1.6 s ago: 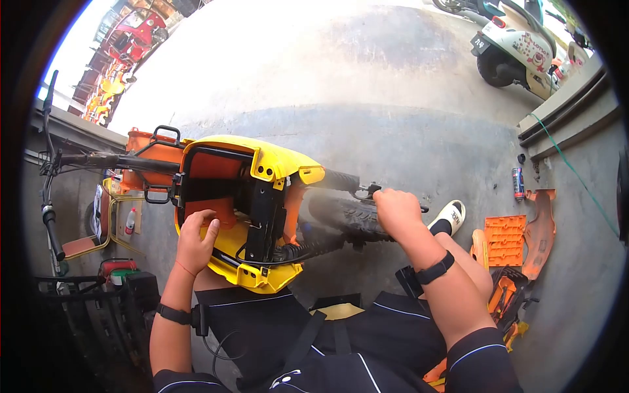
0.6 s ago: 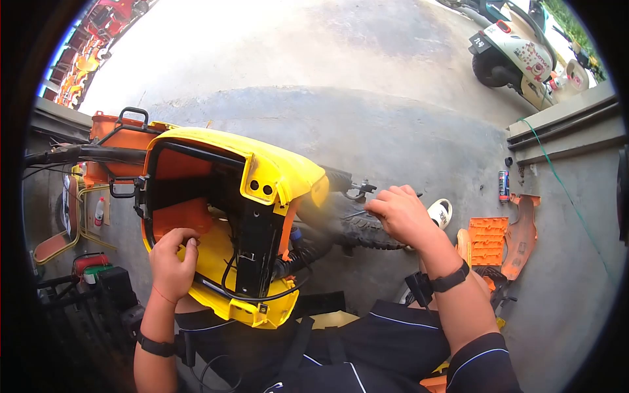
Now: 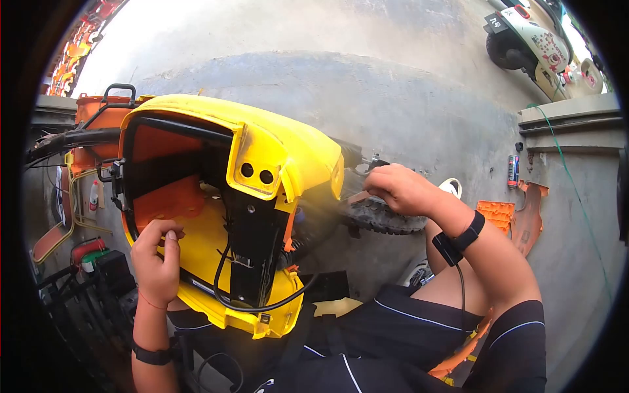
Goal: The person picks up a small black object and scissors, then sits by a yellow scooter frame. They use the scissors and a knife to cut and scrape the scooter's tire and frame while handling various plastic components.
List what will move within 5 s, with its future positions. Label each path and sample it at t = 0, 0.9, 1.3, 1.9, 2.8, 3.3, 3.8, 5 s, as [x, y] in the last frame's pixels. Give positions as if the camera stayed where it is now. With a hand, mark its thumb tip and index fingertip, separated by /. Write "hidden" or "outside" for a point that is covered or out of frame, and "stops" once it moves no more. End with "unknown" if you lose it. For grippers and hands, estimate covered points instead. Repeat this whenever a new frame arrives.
yellow and orange scooter frame: [236, 211] [238, 208] [238, 208] [237, 209] [236, 207] [238, 207] [235, 208] [220, 212]
black-handled scissors: [364, 195] [362, 198] [358, 200] [365, 197] [368, 196] [371, 194] [373, 194] [418, 224]
left hand: [171, 235]/[177, 230] [159, 235]/[167, 233] [156, 236]/[165, 235] [156, 237]/[163, 236] [155, 236]/[164, 234] [158, 236]/[165, 234] [157, 235]/[165, 233] [185, 243]/[182, 224]
right hand: [373, 192]/[370, 189] [377, 195]/[374, 190] [366, 197]/[366, 193] [375, 195]/[373, 192] [385, 191]/[377, 189] [377, 195]/[370, 193] [393, 188]/[386, 188] [428, 240]/[435, 223]

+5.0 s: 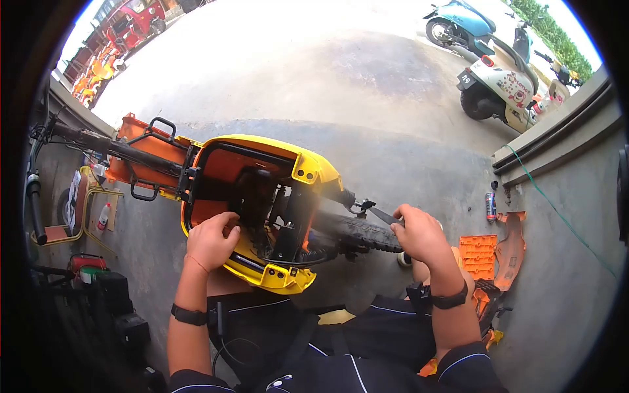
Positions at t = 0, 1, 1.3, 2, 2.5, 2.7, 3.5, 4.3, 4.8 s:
black-handled scissors: [389, 218] [373, 221] [375, 216] [379, 202] [375, 207] [371, 207] [364, 213] [366, 217] [385, 221]
right hand: [397, 226]/[400, 218] [384, 230]/[383, 225] [382, 221]/[383, 219] [387, 207]/[389, 206] [383, 212]/[384, 211] [379, 214]/[381, 213] [370, 218]/[373, 218] [379, 224]/[375, 220] [398, 232]/[393, 224]

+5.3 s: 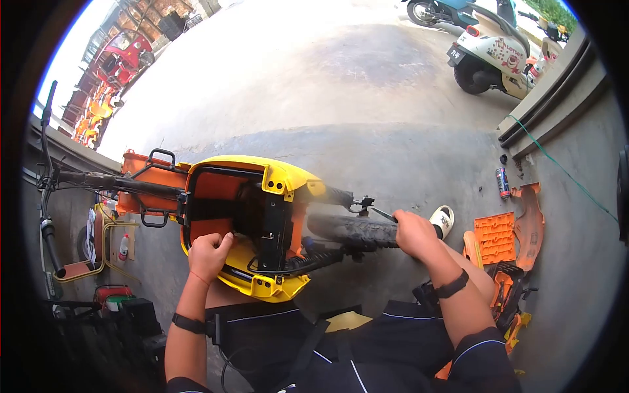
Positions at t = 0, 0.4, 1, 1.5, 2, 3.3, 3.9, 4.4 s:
black-handled scissors: [387, 215] [393, 203] [400, 214] [392, 233] [376, 242] [373, 239] stops
right hand: [402, 227]/[400, 222] [406, 214]/[402, 205] [406, 225]/[407, 220] [390, 239]/[385, 241] [372, 247]/[367, 251] [371, 241]/[369, 254] stops

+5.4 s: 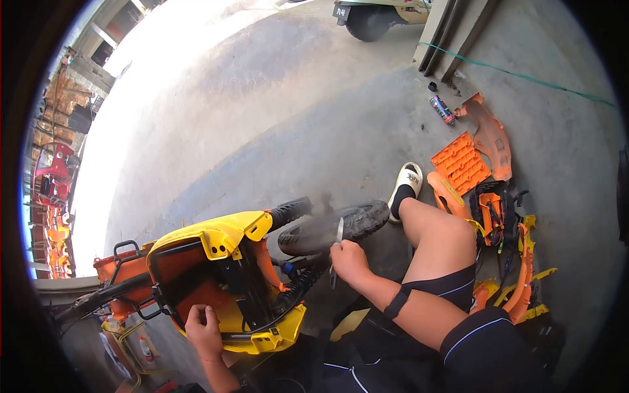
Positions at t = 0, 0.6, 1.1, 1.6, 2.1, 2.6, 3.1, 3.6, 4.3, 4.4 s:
yellow and orange scooter frame: [234, 275] [233, 277] [234, 276] [236, 277] [233, 279] [229, 280] [230, 282] [228, 283] stops
black-handled scissors: [339, 238] [337, 244] [337, 243] [336, 241] [379, 195] [343, 230] [341, 232] [342, 230] [339, 236] [338, 240]
right hand: [336, 243]/[337, 253] [333, 245]/[337, 255] [335, 250]/[336, 259] [332, 247]/[332, 252] [381, 185]/[369, 195] [340, 236]/[343, 249] [337, 238]/[339, 251] [336, 236]/[340, 248] [335, 243]/[337, 255] [334, 246]/[336, 259]

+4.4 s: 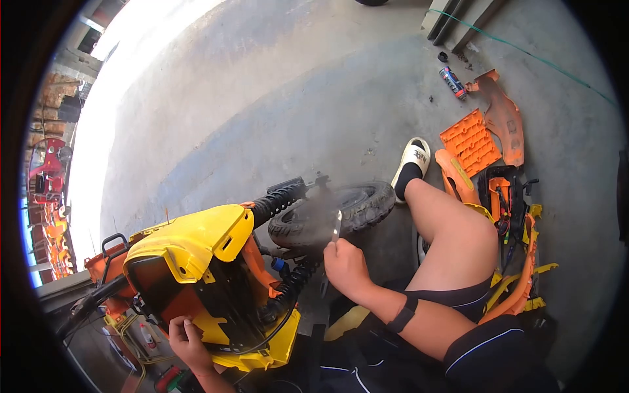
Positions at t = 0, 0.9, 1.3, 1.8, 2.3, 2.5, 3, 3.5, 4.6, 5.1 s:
black-handled scissors: [335, 233] [334, 238] [335, 232] [340, 215] [352, 199] [344, 191] [320, 227] [349, 227] [380, 211] [351, 243]
left hand: [185, 320]/[190, 320] [188, 320]/[192, 319] [187, 321]/[191, 321] [188, 320]/[192, 320] [186, 320]/[190, 320] [185, 319]/[190, 320] [176, 325]/[169, 318] [352, 301]/[317, 277] [353, 289]/[371, 290] [351, 286]/[346, 273]
right hand: [330, 242]/[332, 254] [329, 244]/[330, 255] [329, 242]/[326, 253] [333, 219]/[330, 232] [348, 208]/[346, 218] [347, 206]/[345, 212] [331, 240]/[316, 249] [354, 234]/[324, 234] [385, 195]/[373, 204] [350, 243]/[341, 252]

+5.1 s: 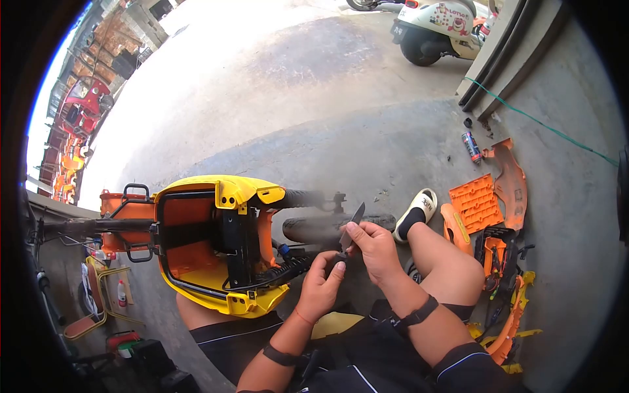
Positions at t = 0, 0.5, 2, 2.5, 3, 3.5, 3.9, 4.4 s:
black-handled scissors: [352, 228] [354, 228] [342, 238] [332, 246] [343, 239] hidden hidden hidden
left hand: [342, 264]/[341, 255] [342, 261]/[337, 253] [336, 263]/[333, 255] [324, 267]/[312, 256] [340, 269]/[331, 254] [333, 241]/[330, 223] [329, 239]/[331, 225] [325, 243]/[329, 229]
right hand: [351, 223]/[342, 231] [351, 226]/[343, 231] [339, 235]/[335, 241] [330, 244]/[328, 255] [337, 238]/[338, 252] [340, 272]/[354, 280] [344, 273]/[356, 280] [352, 271]/[361, 274]

